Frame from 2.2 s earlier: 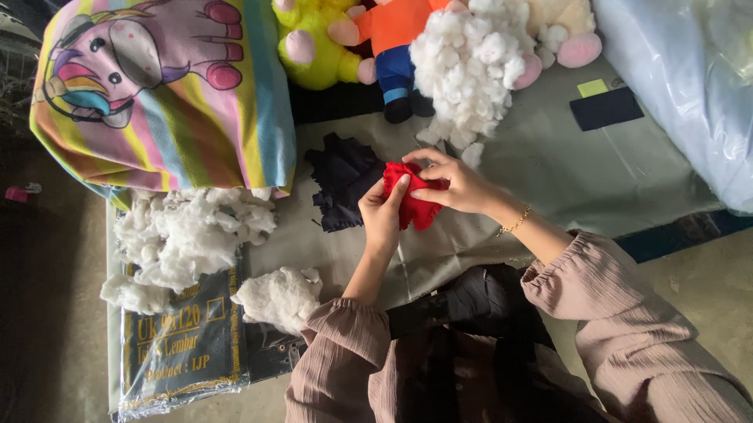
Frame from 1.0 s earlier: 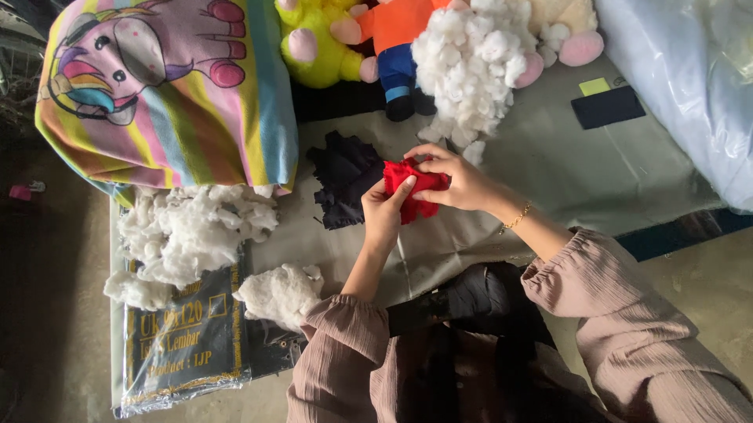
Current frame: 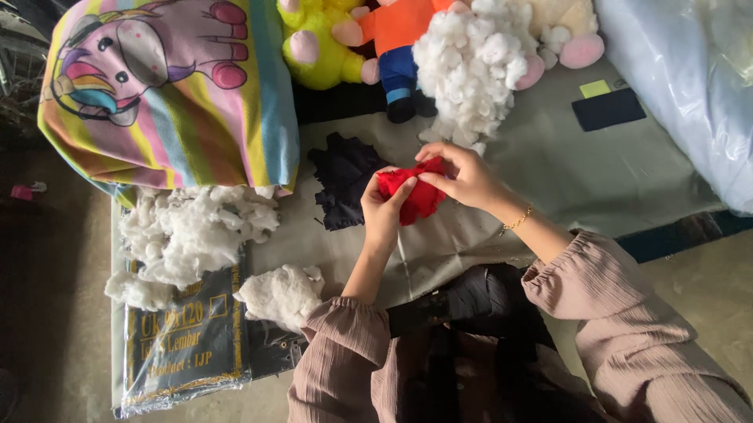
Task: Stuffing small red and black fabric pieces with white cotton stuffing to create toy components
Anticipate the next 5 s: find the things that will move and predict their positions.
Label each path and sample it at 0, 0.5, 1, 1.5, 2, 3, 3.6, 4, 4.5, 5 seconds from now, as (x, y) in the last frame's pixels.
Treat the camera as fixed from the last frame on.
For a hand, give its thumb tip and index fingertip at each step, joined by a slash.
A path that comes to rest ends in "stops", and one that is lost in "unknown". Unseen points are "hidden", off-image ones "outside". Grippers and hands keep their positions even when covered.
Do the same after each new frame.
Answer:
red fabric piece: (413, 190) (410, 187) (396, 181) (405, 184) (399, 185) (420, 204) (417, 203) (413, 201) (407, 201) (422, 182)
small white cotton tuft: hidden hidden hidden hidden hidden hidden (455, 172) (453, 165) (461, 157) (471, 134)
left hand: (415, 177)/(401, 170) (408, 178)/(398, 177) (385, 169)/(381, 173) (389, 175)/(388, 176) (388, 179)/(383, 185) (420, 203)/(426, 164) (405, 199)/(397, 152) (405, 196)/(398, 149) (371, 182)/(399, 159) (410, 180)/(404, 168)
right hand: (419, 176)/(417, 157) (456, 140)/(454, 132) (466, 151)/(461, 143) (470, 127)/(452, 114) (479, 112)/(481, 105) (429, 162)/(446, 155) (430, 181)/(419, 165) (454, 135)/(450, 127) (455, 158)/(441, 142) (460, 138)/(462, 130)

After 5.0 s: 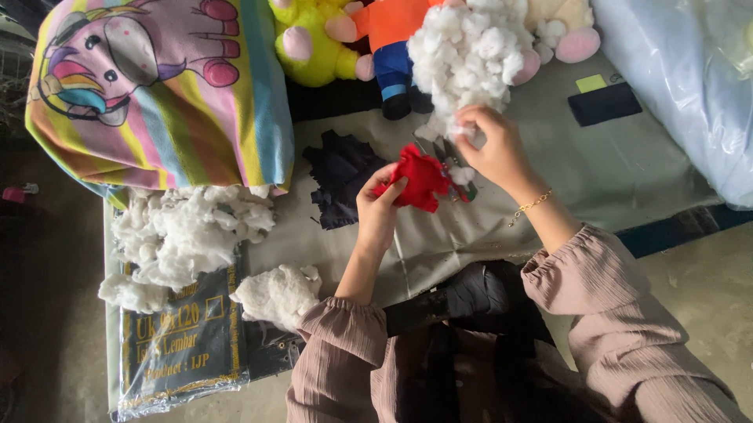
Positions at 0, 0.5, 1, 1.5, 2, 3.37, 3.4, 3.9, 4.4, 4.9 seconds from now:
red fabric piece: (418, 180) (418, 190) (425, 195) (418, 181) (418, 185) (433, 194) (433, 193) (435, 193) stops
small white cotton tuft: (467, 130) (465, 142) (463, 154) (459, 156) (460, 150) (449, 164) (449, 163) (443, 160) (440, 174) (435, 184)
left hand: (406, 178)/(400, 166) (411, 179)/(405, 170) (418, 181)/(415, 173) (406, 173)/(405, 172) (403, 174)/(402, 175) (412, 186)/(421, 185) stops
right hand: (456, 134)/(457, 127) (465, 134)/(447, 107) (434, 155)/(434, 153) (425, 172)/(425, 159) (450, 133)/(441, 137) (427, 172)/(426, 175) (429, 172)/(426, 174) (434, 171)/(429, 158) (431, 184)/(423, 164) (432, 185)/(422, 180)

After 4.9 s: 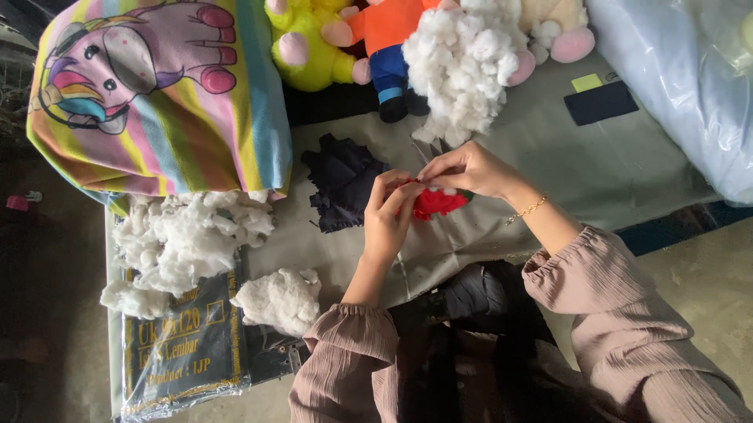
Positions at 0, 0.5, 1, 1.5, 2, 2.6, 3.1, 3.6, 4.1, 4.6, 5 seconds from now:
red fabric piece: (434, 200) (433, 198) (428, 201) (424, 199) (413, 192) (413, 192) (416, 194) (410, 189) (426, 202) (420, 197) (421, 196)
left hand: (414, 188)/(421, 186) (415, 186)/(420, 184) (414, 187)/(418, 184) (424, 193)/(394, 154) (418, 183)/(405, 171) (412, 183)/(406, 177) (419, 184)/(413, 186) (403, 174)/(405, 181) (431, 188)/(424, 196) (422, 182)/(416, 192) (420, 182)/(417, 193)
right hand: (430, 186)/(420, 181) (426, 182)/(425, 180) (429, 188)/(415, 170) (423, 179)/(420, 170) (422, 174)/(418, 180) (427, 171)/(411, 176) (426, 180)/(402, 175) (431, 167)/(411, 178) (421, 188)/(417, 198) (418, 183)/(408, 186) (421, 169)/(414, 183)

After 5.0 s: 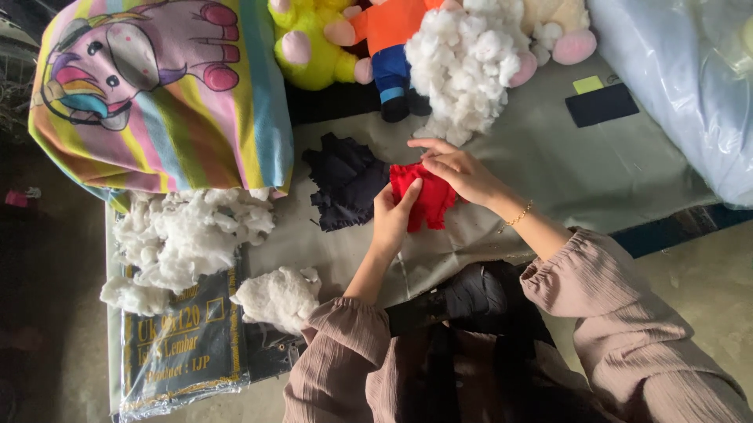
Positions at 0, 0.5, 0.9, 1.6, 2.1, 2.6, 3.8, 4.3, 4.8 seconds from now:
red fabric piece: (424, 194) (413, 194) (403, 192) (413, 194) (417, 173) (422, 163) (417, 184) (425, 191) (426, 196)
left hand: (422, 180)/(419, 192) (410, 178)/(404, 182) (389, 171)/(388, 176) (418, 176)/(407, 172) (417, 178)/(410, 179) (418, 179)/(407, 169) (410, 181)/(393, 156) (412, 181)/(412, 168) (409, 182)/(410, 178)
right hand: (424, 167)/(417, 181) (442, 139)/(436, 144) (455, 183)/(449, 172) (422, 182)/(423, 180) (422, 181)/(428, 175) (420, 157)/(431, 165) (419, 176)/(416, 164) (425, 171)/(418, 169) (424, 177)/(418, 179)

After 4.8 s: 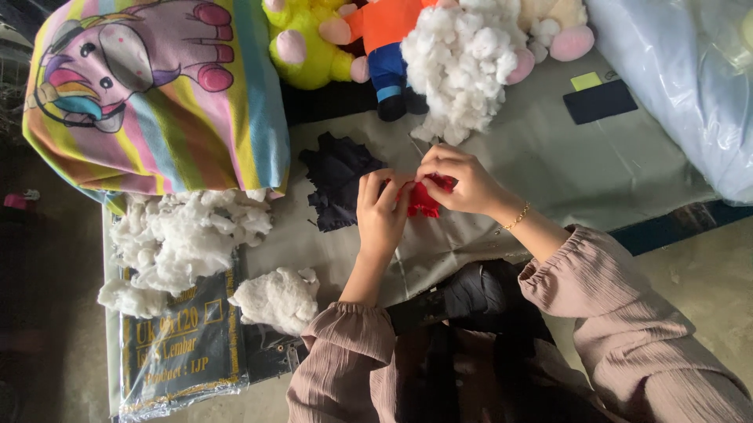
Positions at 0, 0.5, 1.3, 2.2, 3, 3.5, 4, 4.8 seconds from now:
red fabric piece: (425, 196) (424, 195) (424, 187) (430, 196) (423, 191) (428, 199) (426, 205) (423, 212)
small white cotton tuft: hidden (441, 160) (448, 146) (420, 180) (412, 178) (408, 176) (405, 182) (404, 191)
left hand: (407, 182)/(408, 178) (411, 181)/(411, 179) (406, 183)/(412, 179) (414, 186)/(419, 185) (396, 177)/(405, 179) (406, 185)/(409, 177) (410, 192)/(412, 185) (413, 204)/(414, 194)
right hand: (422, 177)/(416, 179) (432, 177)/(422, 180) (448, 152)/(440, 144) (422, 182)/(416, 179) (415, 193)/(410, 179) (417, 189)/(411, 175) (415, 191)/(409, 180) (412, 193)/(405, 188)

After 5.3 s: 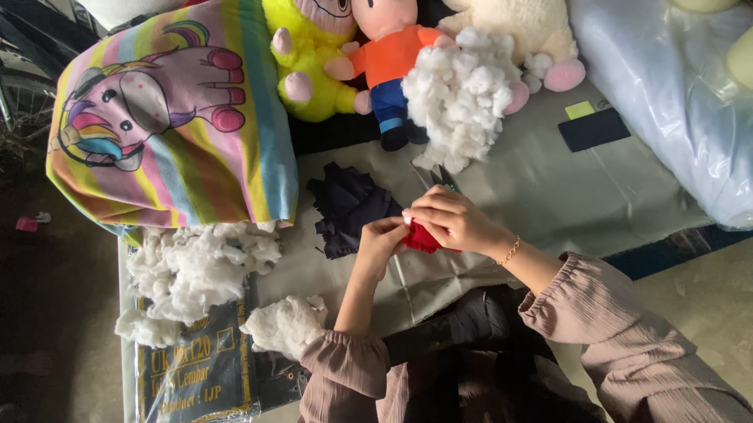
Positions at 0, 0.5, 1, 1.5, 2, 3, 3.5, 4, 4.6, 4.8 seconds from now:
red fabric piece: (421, 236) (423, 230) (425, 227) (423, 225) (417, 227) (415, 230) (423, 234) (415, 230) (411, 226) (408, 225)
left hand: (415, 227)/(417, 223) (406, 218)/(398, 202) (405, 207)/(409, 198) (429, 223)/(425, 218) (418, 210)/(413, 217) (425, 216)/(415, 214) (429, 217)/(422, 220) (419, 215)/(412, 220) (404, 204)/(403, 206) (397, 203)/(396, 207)
right hand: (415, 219)/(409, 215) (414, 235)/(410, 220) (413, 221)/(417, 204) (415, 210)/(423, 213) (430, 198)/(422, 202) (424, 204)/(410, 214) (423, 202)/(418, 213) (420, 215)/(402, 209) (422, 204)/(421, 201) (419, 212)/(420, 206)

